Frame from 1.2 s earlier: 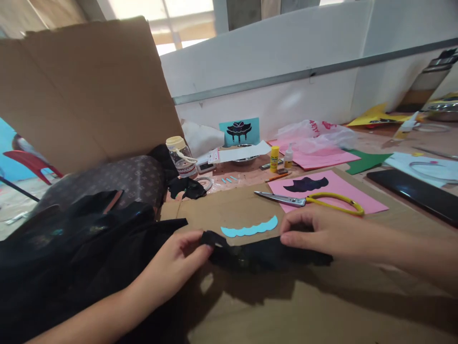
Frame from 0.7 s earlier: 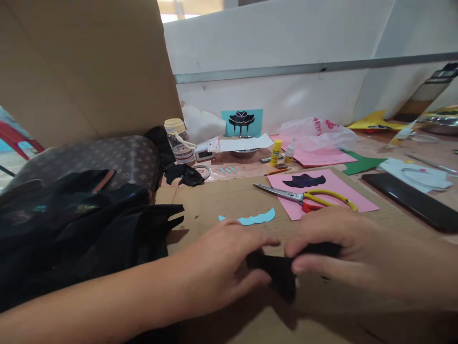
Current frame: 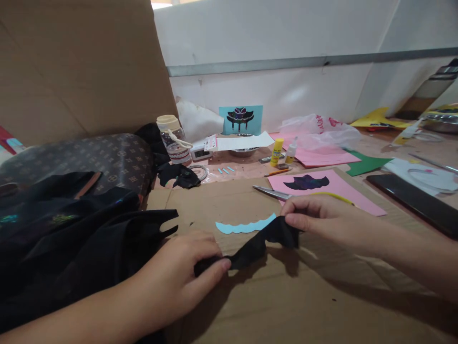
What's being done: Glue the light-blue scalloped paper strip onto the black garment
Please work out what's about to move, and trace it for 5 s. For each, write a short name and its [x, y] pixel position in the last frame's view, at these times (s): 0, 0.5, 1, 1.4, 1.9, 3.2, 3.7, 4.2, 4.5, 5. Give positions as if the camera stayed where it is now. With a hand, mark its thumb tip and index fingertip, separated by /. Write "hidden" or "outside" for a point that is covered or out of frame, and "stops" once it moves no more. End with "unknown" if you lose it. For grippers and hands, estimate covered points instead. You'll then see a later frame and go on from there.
long black fabric strip with gold print: [252, 248] [250, 231] [252, 238] [249, 234] [244, 228] [244, 232] stops
left hand: [226, 258]/[218, 278] [219, 216]/[213, 236] [209, 231]/[221, 225] [217, 222]/[212, 242] [214, 224]/[209, 233] [222, 259]/[239, 252] [225, 263]/[240, 251] [226, 264]/[245, 249] [233, 258]/[242, 247] [231, 259]/[243, 247]
right hand: [280, 216]/[282, 228] [279, 223]/[282, 231] [282, 222]/[276, 229] [277, 215]/[280, 227] [274, 214]/[271, 217] [275, 226]/[261, 219] [274, 217]/[271, 221] [274, 213]/[267, 216] [283, 230]/[271, 236] [279, 217]/[272, 220]

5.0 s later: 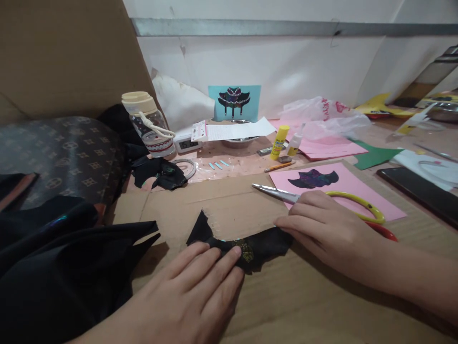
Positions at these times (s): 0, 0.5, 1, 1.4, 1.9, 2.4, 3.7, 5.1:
long black fabric strip with gold print: [247, 251] [249, 249] [245, 251] [244, 247] [246, 240] [243, 234] [246, 243] [150, 163]
left hand: [231, 303]/[245, 273] [234, 304]/[245, 276] [234, 295]/[235, 267] [232, 288]/[230, 270] [236, 287]/[240, 259] [232, 280]/[235, 254] [218, 296]/[236, 272] [249, 315]/[228, 261]
right hand: [289, 228]/[280, 231] [290, 264]/[273, 254] [288, 281]/[268, 270] [288, 285]/[270, 278] [281, 274]/[262, 260] [281, 269]/[259, 259] [286, 270]/[263, 253] [105, 127]/[99, 129]

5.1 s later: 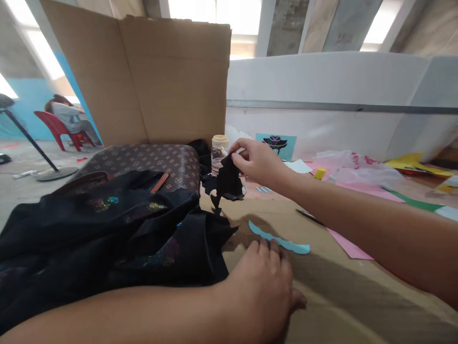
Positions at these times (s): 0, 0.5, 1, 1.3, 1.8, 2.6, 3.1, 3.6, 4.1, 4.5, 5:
light-blue scalloped paper strip: [278, 241] [278, 241] [293, 246] [288, 229] [322, 239] [304, 249] [309, 248] stops
long black fabric strip with gold print: [229, 179] [227, 191] [227, 191] [227, 191] [227, 191] [227, 191] hidden hidden hidden hidden hidden
small wide black fabric scrap: hidden hidden hidden hidden hidden hidden hidden [229, 178] [258, 160] [307, 186] [314, 174]
left hand: [307, 304]/[283, 260] [296, 287]/[289, 270] [269, 243]/[266, 233] [273, 240]/[273, 233] [283, 239]/[278, 254] [268, 239]/[277, 247] [241, 202]/[242, 197] [236, 171]/[231, 167] [258, 146]/[250, 152] [309, 169]/[297, 171] [319, 163]/[297, 181]
right hand: [234, 157]/[227, 157] [235, 186]/[222, 179] unknown

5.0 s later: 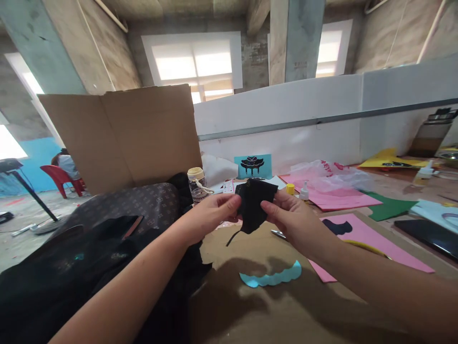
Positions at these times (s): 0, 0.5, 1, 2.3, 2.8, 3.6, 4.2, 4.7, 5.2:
small wide black fabric scrap: [254, 203] [251, 232] [246, 227] hidden hidden hidden hidden hidden hidden
curved black fabric scrap with purple print: hidden hidden hidden [201, 217] [196, 199] [240, 219] [260, 234] [239, 216] [196, 212]
left hand: [246, 196]/[248, 208] [244, 221]/[254, 209] [238, 209]/[244, 204] [200, 214]/[198, 206] [197, 188]/[193, 184] [238, 191]/[232, 208] [259, 221]/[257, 207] [230, 200]/[229, 201] [195, 214]/[193, 207]
right hand: [259, 202]/[250, 194] [258, 204]/[250, 188] [256, 215]/[246, 199] [252, 211]/[248, 207] [253, 207]/[250, 205] [255, 201]/[252, 212] [259, 200]/[256, 204] [256, 198]/[254, 201] [252, 207]/[253, 206]

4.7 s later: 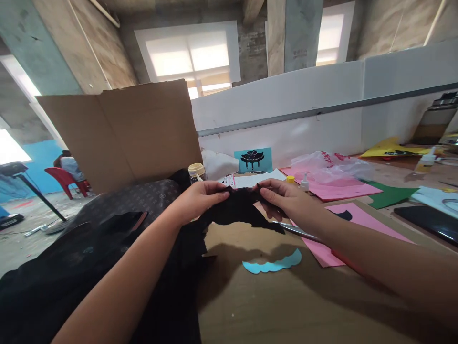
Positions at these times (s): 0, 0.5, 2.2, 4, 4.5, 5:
curved black fabric scrap with purple print: [240, 207] [199, 207] [200, 207] [213, 184] [230, 223] [253, 234]
thin jagged black fabric scrap: hidden hidden hidden [223, 230] [291, 340] [291, 340]
left hand: [231, 193]/[230, 195] [198, 209]/[196, 202] [201, 205]/[200, 200] [199, 170]/[228, 178] unknown
right hand: [256, 189]/[255, 193] [253, 199]/[254, 198] outside [249, 233]/[246, 265] [243, 235]/[231, 229] [241, 241]/[236, 235]

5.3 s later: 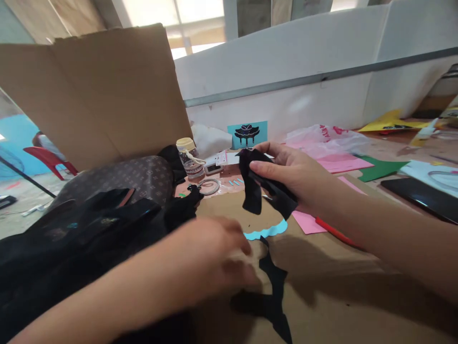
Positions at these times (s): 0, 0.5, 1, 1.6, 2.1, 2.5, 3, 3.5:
light-blue scalloped paper strip: [263, 233] [263, 233] [263, 233] [249, 233] [265, 218] [261, 229] [264, 214] [267, 211]
curved black fabric scrap with purple print: [260, 180] [260, 181] [252, 186] [213, 189] stops
thin jagged black fabric scrap: [272, 296] [261, 267] hidden hidden hidden hidden hidden hidden
left hand: [248, 259]/[251, 265] [245, 252]/[253, 255] [215, 208]/[223, 211] [236, 210]/[243, 210] [239, 217]/[248, 209] [249, 230]/[252, 222] [237, 224]/[248, 210] [267, 274]/[267, 248]
right hand: [247, 165]/[248, 159] [247, 163]/[246, 162] [245, 174]/[239, 171] [282, 260]/[269, 253] [288, 268]/[270, 230] [290, 280]/[264, 236] [285, 254]/[269, 219] [280, 242]/[267, 210]

